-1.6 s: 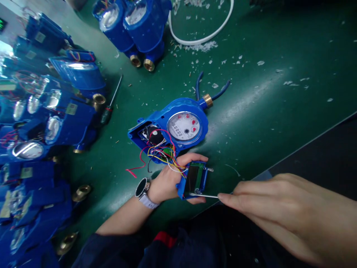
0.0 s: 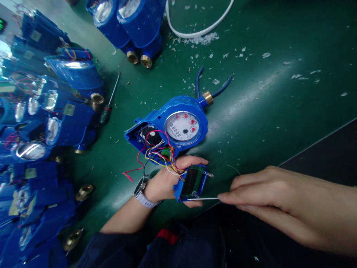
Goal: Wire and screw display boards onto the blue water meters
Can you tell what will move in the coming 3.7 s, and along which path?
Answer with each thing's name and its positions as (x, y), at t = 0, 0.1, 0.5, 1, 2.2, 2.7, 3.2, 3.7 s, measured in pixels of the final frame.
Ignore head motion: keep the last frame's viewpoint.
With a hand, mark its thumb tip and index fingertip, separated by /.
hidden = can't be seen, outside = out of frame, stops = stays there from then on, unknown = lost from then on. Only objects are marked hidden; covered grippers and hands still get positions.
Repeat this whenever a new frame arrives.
dark-handled screwdriver: (219, 198) (217, 200) (222, 205) (221, 202) (220, 208) (216, 203) (211, 204) (209, 201)
left hand: (202, 216)/(203, 163) (202, 217)/(203, 163) (203, 219)/(205, 164) (202, 218)/(204, 162) (205, 205)/(205, 163) (205, 208)/(205, 164) (205, 211)/(204, 164) (205, 213)/(205, 164)
right hand: (239, 202)/(227, 216) (251, 203)/(219, 205) (246, 212)/(218, 208) (243, 209)/(214, 209) (268, 226)/(223, 211) (244, 217)/(214, 207) (229, 210)/(207, 205) (235, 216)/(207, 204)

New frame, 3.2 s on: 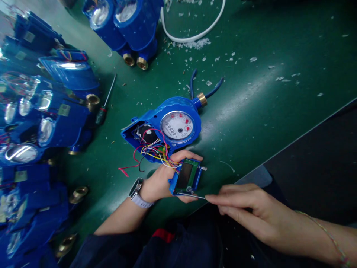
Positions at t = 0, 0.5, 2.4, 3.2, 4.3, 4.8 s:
dark-handled screwdriver: (206, 198) (204, 196) (222, 201) (213, 203) (215, 199) (215, 198)
right hand: (223, 203)/(203, 200) (228, 207)/(202, 198) (236, 204)/(209, 195) (252, 215)/(213, 205) (252, 213)/(214, 205) (253, 208)/(216, 202)

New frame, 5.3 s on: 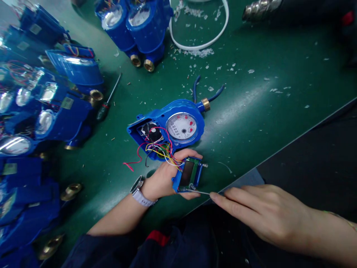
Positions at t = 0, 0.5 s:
LCD display board in blue tray: (189, 175) (186, 168)
dark-handled screwdriver: (212, 194) (228, 129)
left hand: (202, 201)/(200, 158) (200, 182)/(175, 136)
right hand: (240, 204)/(210, 199) (246, 136)/(229, 124)

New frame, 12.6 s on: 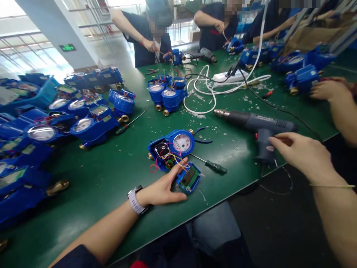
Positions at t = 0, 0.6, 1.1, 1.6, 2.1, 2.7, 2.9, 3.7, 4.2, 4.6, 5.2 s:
dark-handled screwdriver: (208, 164) (217, 159) (225, 161) (223, 162) stops
left hand: (186, 198)/(187, 158) (189, 203)/(192, 167) (189, 204)/(189, 168) (189, 203)/(189, 167) (189, 203)/(190, 167) (186, 206)/(189, 167) (186, 205)/(189, 166) (160, 189)/(171, 173) (147, 173)/(151, 187) (149, 171)/(153, 186) (151, 171)/(157, 173)
right hand: (266, 142)/(271, 140) (219, 164)/(215, 160) (222, 165)/(223, 162) (220, 166)/(221, 163) stops

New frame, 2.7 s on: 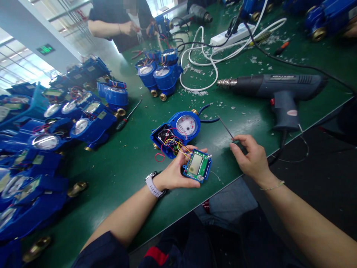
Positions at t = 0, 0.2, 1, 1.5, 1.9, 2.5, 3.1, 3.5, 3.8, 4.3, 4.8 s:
left hand: (201, 190)/(198, 150) (201, 189)/(198, 150) (171, 177)/(180, 159) (155, 163)/(163, 176) (156, 162)/(165, 175) (159, 161)/(165, 162) (162, 174)/(163, 187) stops

